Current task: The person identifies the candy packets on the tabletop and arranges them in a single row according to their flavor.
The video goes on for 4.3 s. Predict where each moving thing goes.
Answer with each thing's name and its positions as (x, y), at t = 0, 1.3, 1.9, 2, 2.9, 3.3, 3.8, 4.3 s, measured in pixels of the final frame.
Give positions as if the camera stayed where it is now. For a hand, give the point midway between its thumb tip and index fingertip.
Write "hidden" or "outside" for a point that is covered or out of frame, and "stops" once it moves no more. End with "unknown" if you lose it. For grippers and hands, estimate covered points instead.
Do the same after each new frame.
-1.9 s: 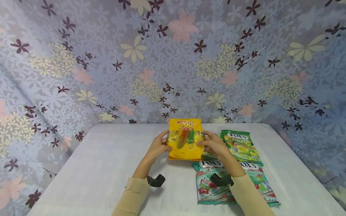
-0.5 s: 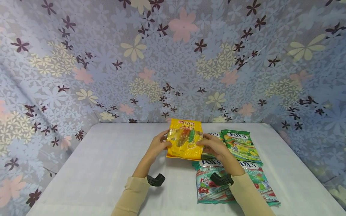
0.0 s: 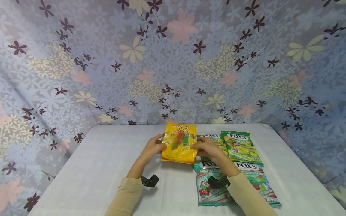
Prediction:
yellow Lot 100 mango candy packet: (180, 143) (134, 141) (130, 142) stops
left hand: (170, 139) (125, 136) (120, 137) (120, 138) (125, 131) (160, 139) (185, 161) (197, 171)
right hand: (197, 140) (150, 140) (146, 140) (146, 140) (152, 139) (165, 138) (195, 147) (221, 160)

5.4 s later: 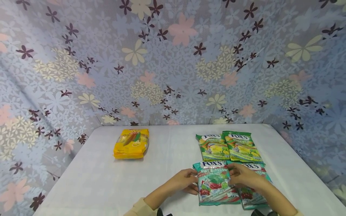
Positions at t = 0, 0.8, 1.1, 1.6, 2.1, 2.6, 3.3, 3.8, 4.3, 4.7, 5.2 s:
teal Fox's Mint Blossom packet: (216, 183) (202, 167) (196, 153) (193, 151) (192, 149) (193, 149) (192, 149) (192, 151) (189, 154) (183, 155) (172, 145)
left hand: (203, 176) (194, 160) (190, 149) (185, 145) (184, 146) (184, 147) (184, 147) (184, 147) (182, 149) (177, 150) (165, 144)
right hand: (230, 172) (219, 157) (214, 149) (209, 147) (209, 146) (210, 146) (209, 147) (207, 149) (205, 151) (199, 151) (185, 142)

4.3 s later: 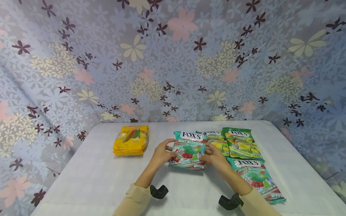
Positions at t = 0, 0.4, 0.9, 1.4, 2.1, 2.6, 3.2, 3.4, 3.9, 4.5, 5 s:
teal Fox's Mint Blossom packet: (188, 151) (183, 152) (171, 143) (168, 141) (163, 141) stops
left hand: (181, 146) (176, 147) (164, 141) (160, 138) (155, 141) (155, 141) (160, 140) (162, 140) (171, 138) (196, 149) (217, 162)
right hand: (205, 148) (198, 148) (185, 139) (181, 137) (176, 137) (176, 139) (176, 140) (176, 140) (183, 138) (211, 143) (243, 150)

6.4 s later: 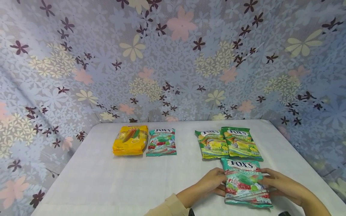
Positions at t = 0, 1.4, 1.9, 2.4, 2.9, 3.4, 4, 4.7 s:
teal Fox's Mint Blossom packet: (245, 182) (211, 155) (198, 145) (193, 142) (193, 141) (193, 141) (191, 141) (186, 140)
left hand: (232, 174) (201, 149) (189, 141) (184, 138) (183, 139) (184, 139) (183, 137) (178, 137)
right hand: (262, 172) (227, 149) (215, 140) (211, 136) (209, 137) (211, 137) (207, 136) (198, 137)

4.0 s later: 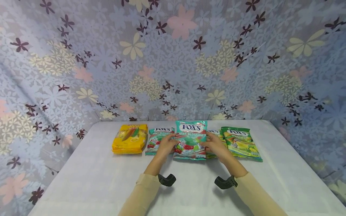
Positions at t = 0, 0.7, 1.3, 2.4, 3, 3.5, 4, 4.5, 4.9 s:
teal Fox's Mint Blossom packet: (190, 140) (185, 140) stops
left hand: (182, 137) (178, 136) (178, 136) (177, 137) (179, 134) (194, 134) (204, 141) stops
right hand: (207, 136) (198, 136) (197, 137) (197, 137) (200, 136) (218, 135) (223, 136) (227, 137) (228, 138)

